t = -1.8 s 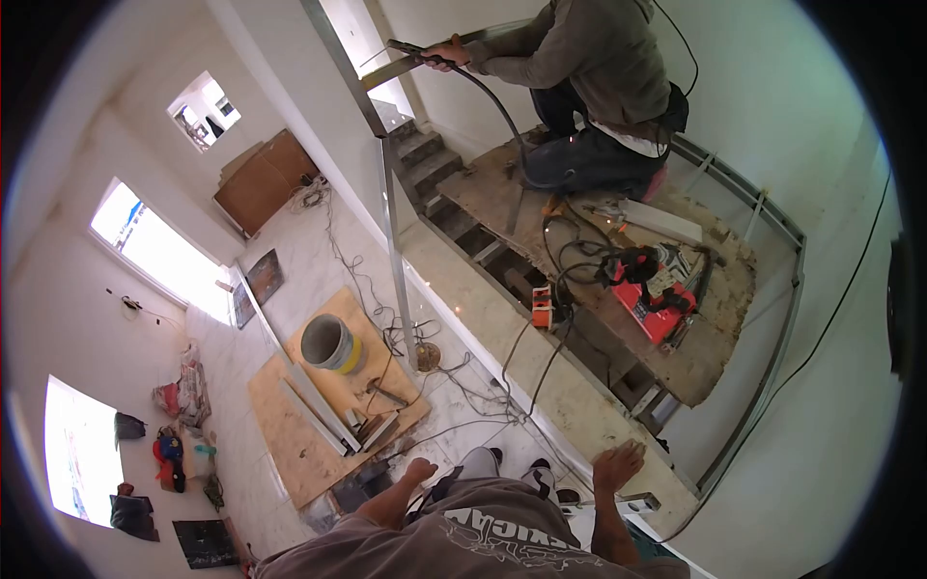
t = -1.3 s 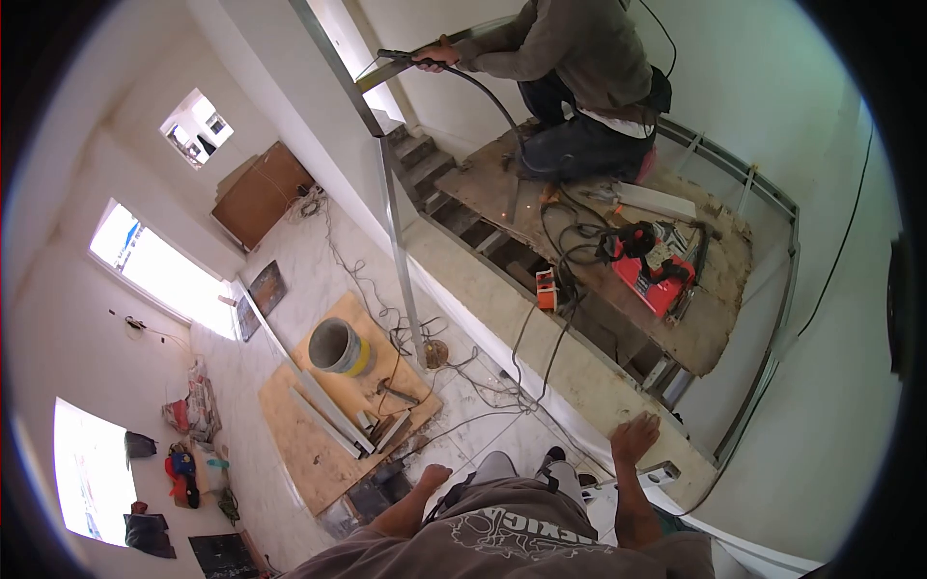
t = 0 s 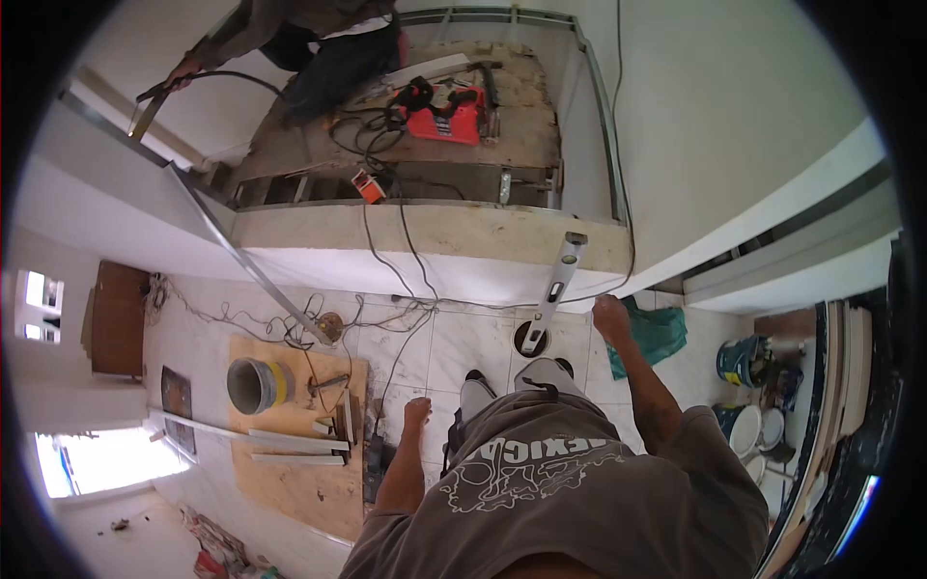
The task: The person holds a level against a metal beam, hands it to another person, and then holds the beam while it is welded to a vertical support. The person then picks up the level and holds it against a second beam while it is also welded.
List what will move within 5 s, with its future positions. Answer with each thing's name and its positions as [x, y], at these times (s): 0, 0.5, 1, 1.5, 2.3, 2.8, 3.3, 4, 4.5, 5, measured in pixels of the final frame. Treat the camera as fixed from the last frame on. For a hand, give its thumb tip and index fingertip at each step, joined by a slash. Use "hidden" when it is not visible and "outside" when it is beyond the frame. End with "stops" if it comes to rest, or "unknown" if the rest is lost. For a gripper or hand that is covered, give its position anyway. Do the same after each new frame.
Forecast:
left hand: [429, 399]/[430, 399] [510, 428]/[510, 428] [550, 442]/[555, 444] [497, 413]/[496, 411] [504, 410]/[505, 410] [516, 413]/[516, 415] stops
right hand: [596, 305]/[597, 304] [591, 255]/[596, 233] [588, 266]/[594, 233] stops

